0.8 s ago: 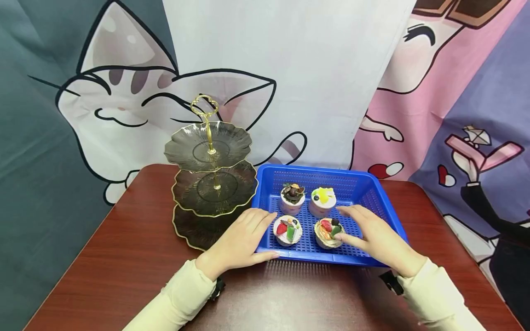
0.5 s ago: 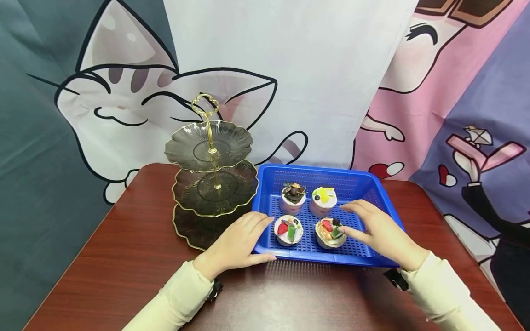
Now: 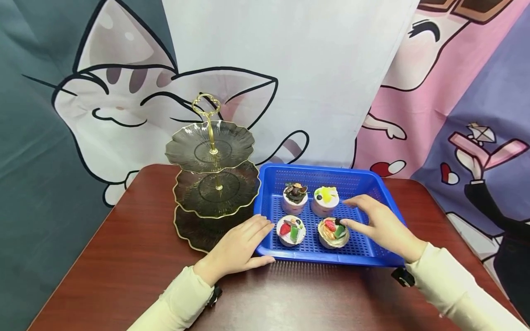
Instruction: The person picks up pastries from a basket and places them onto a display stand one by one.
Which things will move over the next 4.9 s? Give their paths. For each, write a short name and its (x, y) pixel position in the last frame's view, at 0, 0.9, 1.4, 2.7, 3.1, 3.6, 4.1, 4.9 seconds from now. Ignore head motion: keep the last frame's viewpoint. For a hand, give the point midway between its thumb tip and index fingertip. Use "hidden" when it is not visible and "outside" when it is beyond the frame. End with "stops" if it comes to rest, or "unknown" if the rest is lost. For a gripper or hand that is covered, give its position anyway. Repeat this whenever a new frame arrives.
yellow-frosted fruit cupcake: (333, 234) (333, 233) (333, 233) (336, 229) (338, 224) (332, 215) (317, 203) (272, 193)
right hand: (342, 215) (331, 231) (331, 236) (334, 231) (337, 228) (331, 216) (315, 205) (271, 193)

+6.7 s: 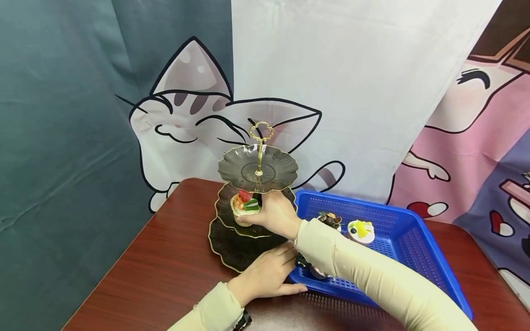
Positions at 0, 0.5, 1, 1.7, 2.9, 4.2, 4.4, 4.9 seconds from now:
right hand: (243, 205) (242, 204) (246, 207) (249, 212) (286, 209) (327, 250) (327, 255) (325, 258)

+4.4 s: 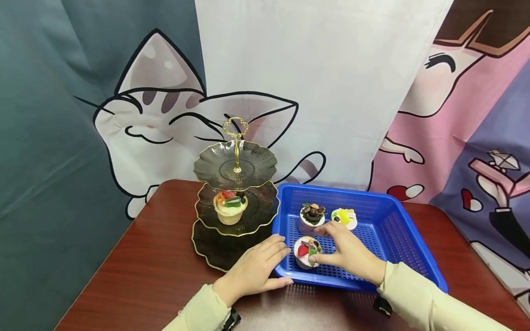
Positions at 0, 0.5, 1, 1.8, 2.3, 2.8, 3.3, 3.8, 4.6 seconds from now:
pink-frosted strawberry cupcake: (308, 252) (308, 252) (308, 252) (308, 252) (312, 251) (312, 247) (316, 244) (316, 245) (318, 229)
right hand: (312, 247) (311, 250) (310, 254) (310, 255) (313, 252) (314, 248) (317, 245) (318, 247) (321, 229)

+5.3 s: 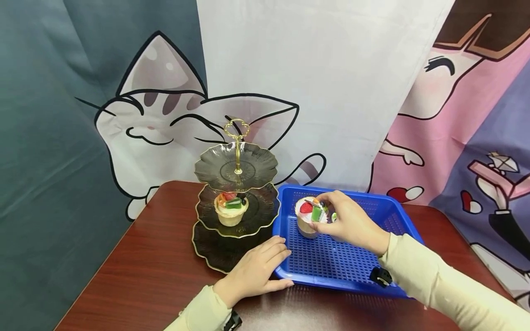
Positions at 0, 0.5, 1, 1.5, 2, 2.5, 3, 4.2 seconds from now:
pink-frosted strawberry cupcake: (311, 214) (301, 204) (282, 197) (270, 199) (264, 201) stops
right hand: (313, 215) (303, 205) (284, 198) (271, 198) (266, 200) stops

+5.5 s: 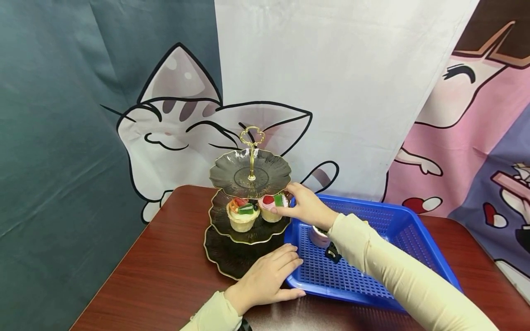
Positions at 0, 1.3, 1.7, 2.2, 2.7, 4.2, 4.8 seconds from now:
chocolate-topped cupcake: (320, 235) (320, 235) (320, 235) (320, 235) (320, 235) (327, 230) (331, 225)
right hand: (276, 205) (307, 197) (317, 201) (324, 209) (325, 218) (324, 228) (327, 223)

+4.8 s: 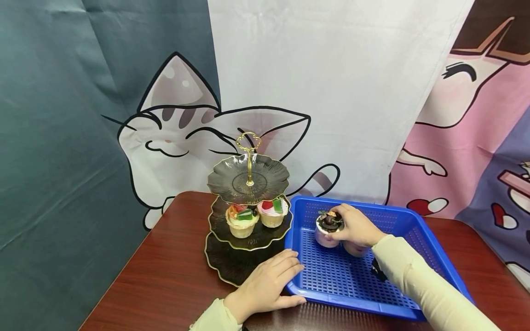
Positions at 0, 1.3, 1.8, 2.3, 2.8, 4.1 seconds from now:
chocolate-topped cupcake: (330, 229) (329, 206) (326, 189) (320, 170) (310, 156) (266, 150)
right hand: (328, 227) (329, 201) (329, 182) (322, 161) (312, 147) (262, 143)

